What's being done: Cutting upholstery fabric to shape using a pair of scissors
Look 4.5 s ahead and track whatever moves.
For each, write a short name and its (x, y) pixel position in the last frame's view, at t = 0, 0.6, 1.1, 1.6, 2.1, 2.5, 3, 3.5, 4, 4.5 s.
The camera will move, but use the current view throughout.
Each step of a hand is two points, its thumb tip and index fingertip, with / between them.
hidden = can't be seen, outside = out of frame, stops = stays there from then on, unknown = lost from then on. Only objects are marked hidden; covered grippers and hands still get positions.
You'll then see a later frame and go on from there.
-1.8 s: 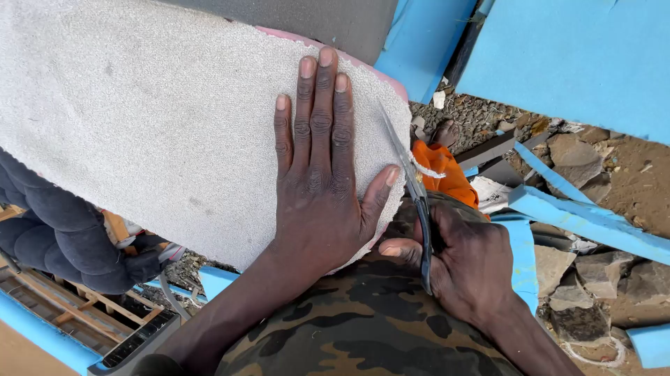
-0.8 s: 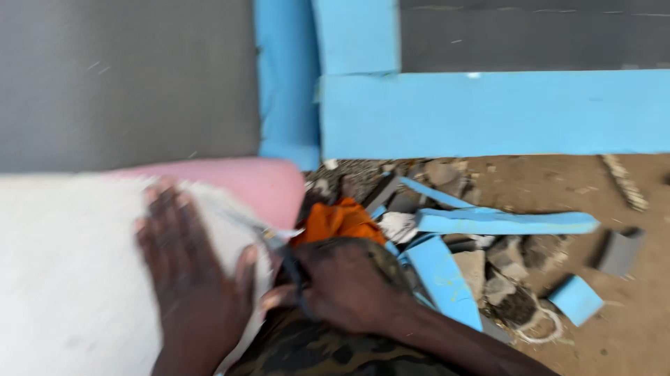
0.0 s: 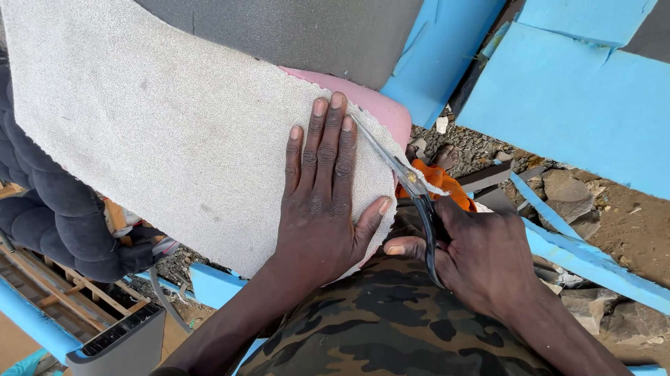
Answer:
black-handled scissors: (414, 182) (417, 179) (416, 167) (408, 158) (400, 152) (390, 117) (459, 161) (406, 246) (370, 280) (368, 270)
off-white upholstery fabric piece: (199, 141) (199, 141) (199, 141) (199, 141) (199, 141) (199, 141) (199, 141) (236, 187) (245, 150) (231, 142)
left hand: (390, 195)/(352, 122) (372, 157)/(318, 99) (374, 154)/(314, 98) (375, 150)/(302, 92) (381, 156)/(306, 96) (381, 154)/(307, 95) (395, 184)/(371, 113) (426, 192)/(421, 176) (387, 212)/(391, 213) (383, 199)/(385, 213)
right hand: (398, 243)/(424, 186) (397, 252)/(454, 224) (403, 246)/(453, 174) (401, 243)/(460, 185) (402, 232)/(462, 188) (392, 189)/(437, 185) (444, 211)/(458, 221) (384, 302)/(404, 266) (326, 305)/(358, 323) (320, 295)/(358, 307)

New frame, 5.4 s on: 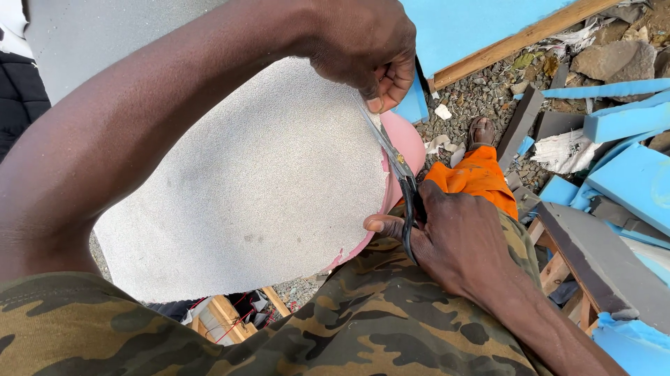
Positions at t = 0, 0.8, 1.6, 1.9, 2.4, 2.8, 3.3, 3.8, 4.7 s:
black-handled scissors: (402, 167) (402, 150) (396, 133) (397, 129) (395, 125) (386, 116) (378, 106) (370, 96) (363, 85)
off-white upholstery fabric piece: (251, 188) (249, 187) (255, 193) (257, 195) (253, 199) (249, 196) (248, 195) (248, 201) (252, 207)
left hand: (366, 103)/(375, 107) (369, 100)/(373, 108) (357, 81)/(358, 104) (364, 89)/(362, 106) (361, 70)/(366, 93) (364, 63)/(366, 84) (361, 48)/(367, 71) (371, 53)/(375, 63) (381, 33)/(377, 41)
right hand: (371, 221)/(426, 216) (411, 202)/(429, 187) (385, 203)/(449, 177) (388, 195)/(441, 158) (433, 169)/(449, 155) (407, 165)/(442, 143) (381, 171)/(440, 132) (374, 161)/(430, 119) (381, 144)/(431, 98)

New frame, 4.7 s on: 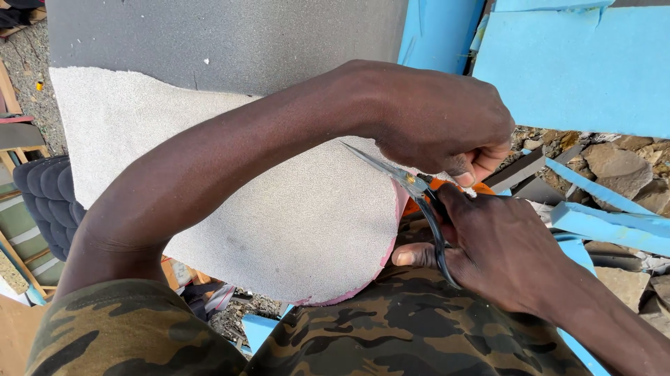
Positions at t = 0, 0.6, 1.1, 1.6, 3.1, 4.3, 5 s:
black-handled scissors: (412, 183) (412, 180) (411, 177) (405, 167) (397, 143) (396, 138) (399, 124)
off-white upholstery fabric piece: (251, 209) (256, 201) (259, 201) (262, 212) (174, 156) (195, 220) (195, 220)
left hand: (459, 169)/(451, 179) (466, 161)/(452, 172) (470, 156)/(461, 172) (470, 132)/(466, 149) (514, 88)/(497, 92) (337, 133)/(274, 111) (351, 129)/(273, 113)
right hand: (399, 257)/(462, 236) (401, 250)/(454, 225) (399, 247)/(457, 215) (395, 237)/(472, 226) (400, 213)/(475, 181) (402, 209)/(458, 163) (418, 191)/(460, 132)

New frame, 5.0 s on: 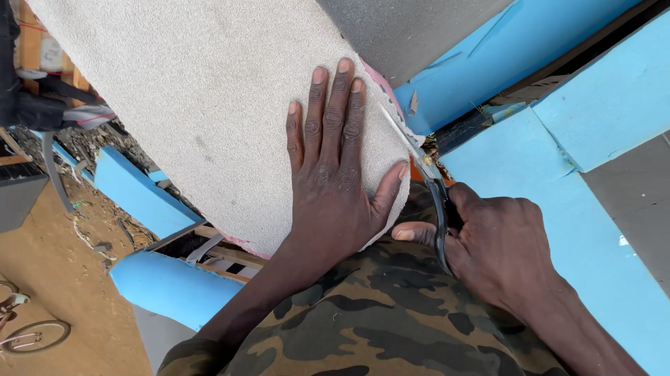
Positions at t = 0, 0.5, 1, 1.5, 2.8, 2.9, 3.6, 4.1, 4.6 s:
black-handled scissors: (428, 166) (433, 157) (432, 144) (424, 137) (498, 97) (498, 96) (384, 271) (251, 248) (263, 242)
off-white upholstery fabric piece: (220, 104) (220, 104) (220, 104) (220, 104) (220, 104) (220, 104) (171, 206) (171, 187) (188, 201)
left hand: (408, 158)/(362, 86) (413, 156)/(349, 83) (409, 151)/(344, 82) (409, 152)/(344, 81) (366, 268)/(369, 209) (347, 253)/(345, 213) (212, 249)/(204, 242) (223, 250)/(231, 244) (221, 255)/(228, 244)
right hand: (403, 232)/(457, 207) (406, 221)/(477, 217) (419, 200)/(477, 198) (400, 196)/(467, 199) (487, 140)/(480, 163) (488, 131)/(482, 155) (339, 267)/(354, 278) (233, 259)/(256, 268) (252, 260)/(270, 263)

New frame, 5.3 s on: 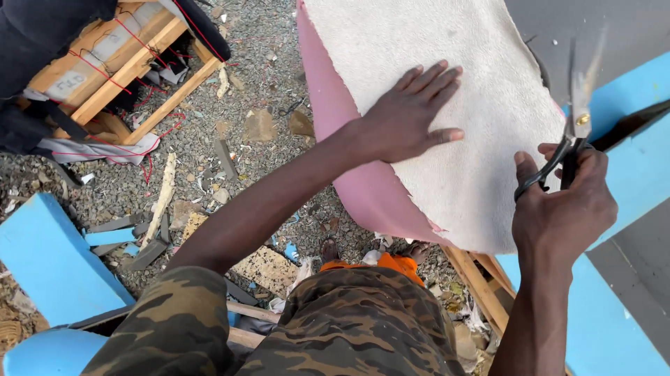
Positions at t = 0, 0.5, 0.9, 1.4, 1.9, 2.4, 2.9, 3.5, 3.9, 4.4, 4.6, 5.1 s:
black-handled scissors: (579, 123) (551, 139) (549, 144) (548, 141) (549, 144) (552, 142) (602, 184) (484, 314) (482, 282) (458, 264) (443, 252) (437, 244)
off-white upholstery fabric piece: (450, 115) (437, 100) (431, 101) (431, 99) (430, 94) (431, 93) (458, 130) (463, 146) (463, 146) (463, 146) (463, 146) (447, 140)
left hand: (462, 136)/(462, 78) (382, 2)/outside outside outside outside outside (395, 47)/outside (396, 230)/(400, 233) (429, 231)/(431, 234) (398, 185)/(399, 171) (364, 169)/(363, 158) (396, 201)/(392, 206)
right hand: (520, 157)/(551, 151) (516, 162)/(548, 161) (513, 164)/(543, 164) (515, 162)/(542, 166) (514, 166)/(546, 169) (518, 167)/(550, 171) (549, 199)/(583, 202) (500, 353)/(457, 356) (516, 310)/(502, 334) (487, 290)/(478, 312) (470, 275)/(455, 299) (458, 275)/(458, 294)

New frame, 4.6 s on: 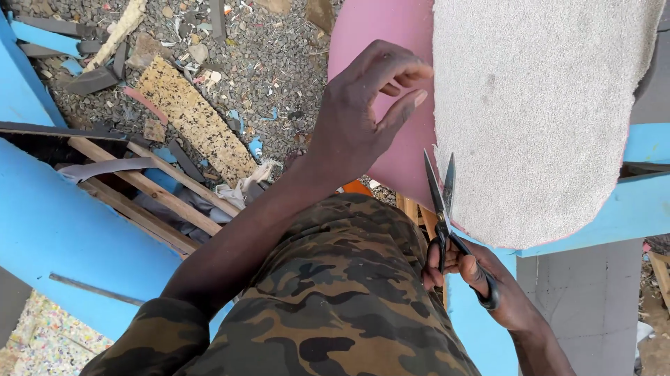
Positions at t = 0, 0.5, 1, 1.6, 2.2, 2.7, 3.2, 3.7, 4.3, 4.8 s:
black-handled scissors: (443, 221) (440, 211) (443, 207) (624, 243) outside outside (637, 115) (622, 121) (637, 120) (457, 250)
off-white upholstery fabric piece: (534, 110) (529, 103) (530, 107) (558, 97) (539, 101) (531, 99) (519, 78) (509, 58) (525, 61) (525, 108)
left hand: (421, 91)/(430, 74) (431, 147)/(419, 151) (441, 151)/(434, 157) (492, 115)/(508, 56) (556, 137)/(579, 52) (566, 66)/(586, 4) outside outside outside (407, 118)/(408, 121)
right hand: (466, 257)/(427, 268) (453, 252)/(432, 265) (453, 243)/(427, 256) (558, 279)/(573, 261) (625, 129)/(641, 126) (636, 123)/(657, 134) (574, 133)/(617, 149) (571, 140)/(609, 151) (575, 140)/(624, 150) (478, 290)/(421, 288)

